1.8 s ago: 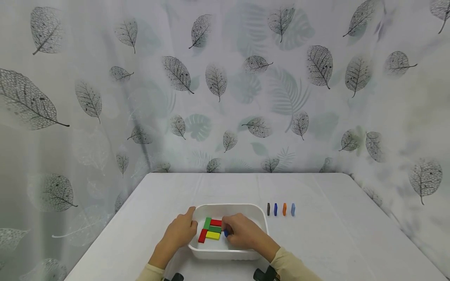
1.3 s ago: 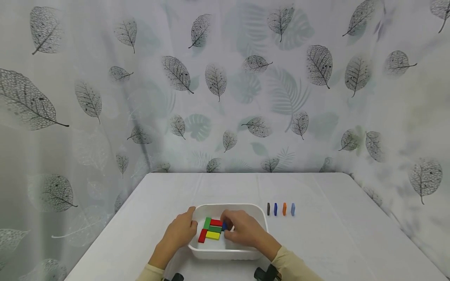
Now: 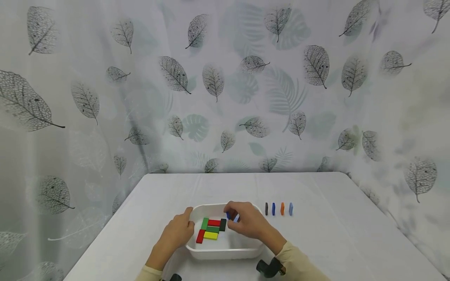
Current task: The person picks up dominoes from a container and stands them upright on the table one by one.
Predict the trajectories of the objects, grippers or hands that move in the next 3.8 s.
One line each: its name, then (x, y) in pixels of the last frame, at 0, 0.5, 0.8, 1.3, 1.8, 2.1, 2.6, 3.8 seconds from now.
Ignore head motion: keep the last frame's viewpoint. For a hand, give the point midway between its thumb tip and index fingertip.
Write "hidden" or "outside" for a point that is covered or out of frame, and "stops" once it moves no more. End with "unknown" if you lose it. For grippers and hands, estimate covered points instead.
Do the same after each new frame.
dark blue domino: (229, 215) (234, 208) (241, 204) (257, 200) (273, 191) (284, 188) (292, 191) (298, 200)
right hand: (227, 218) (233, 211) (240, 207) (257, 202) (273, 192) (284, 189) (293, 193) (299, 199)

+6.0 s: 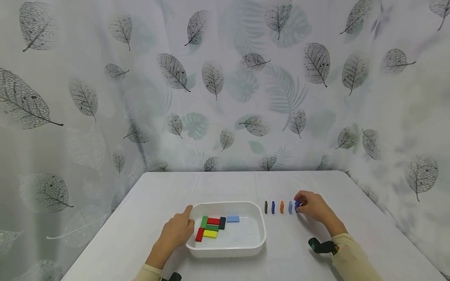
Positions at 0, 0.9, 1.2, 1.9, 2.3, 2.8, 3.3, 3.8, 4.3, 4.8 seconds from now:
right hand: (299, 206) (288, 189) (268, 199) (235, 220) (233, 222) (232, 228) (232, 228) (232, 228) (232, 227) (232, 222)

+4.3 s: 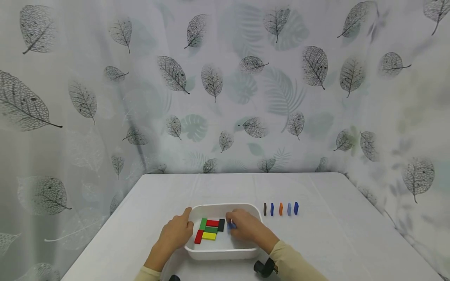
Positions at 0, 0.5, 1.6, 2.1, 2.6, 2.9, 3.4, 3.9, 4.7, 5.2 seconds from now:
light blue domino: (232, 226) (232, 219) (259, 192) (272, 185) (282, 182) (287, 183) (295, 184) (299, 188) (302, 197) (301, 203)
right hand: (231, 229) (231, 223) (260, 196) (272, 189) (283, 186) (288, 186) (296, 186) (299, 190) (303, 197) (304, 203)

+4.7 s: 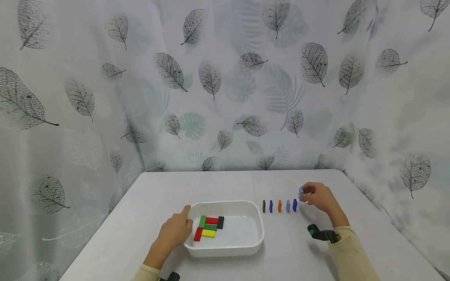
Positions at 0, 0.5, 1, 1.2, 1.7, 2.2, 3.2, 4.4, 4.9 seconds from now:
right hand: (302, 195) (302, 201) (303, 203) (303, 204) (303, 204) (304, 189) (241, 206) (221, 225) (224, 229)

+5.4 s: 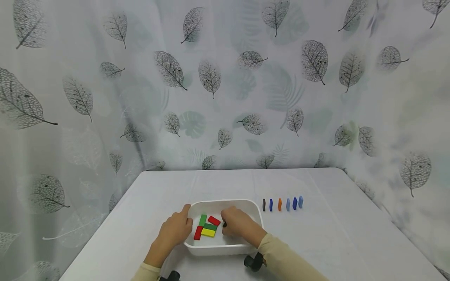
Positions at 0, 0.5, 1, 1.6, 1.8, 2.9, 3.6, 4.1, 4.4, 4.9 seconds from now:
black domino: (225, 224) (225, 224) (225, 225) (227, 216) (230, 211) (269, 187) (293, 184) (297, 185) (300, 184) (306, 185)
right hand: (225, 228) (225, 228) (225, 229) (225, 222) (228, 216) (267, 189) (292, 184) (295, 184) (299, 182) (306, 183)

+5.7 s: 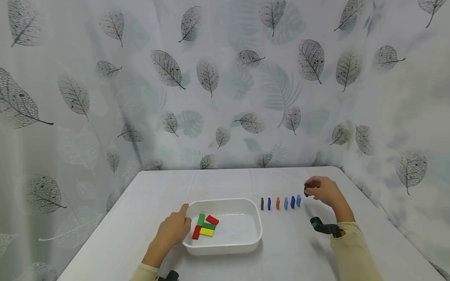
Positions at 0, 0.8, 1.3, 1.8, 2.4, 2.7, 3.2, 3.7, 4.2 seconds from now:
right hand: (308, 189) (307, 196) (308, 198) (308, 198) (299, 170) (261, 177) (222, 201) (217, 207) (210, 214)

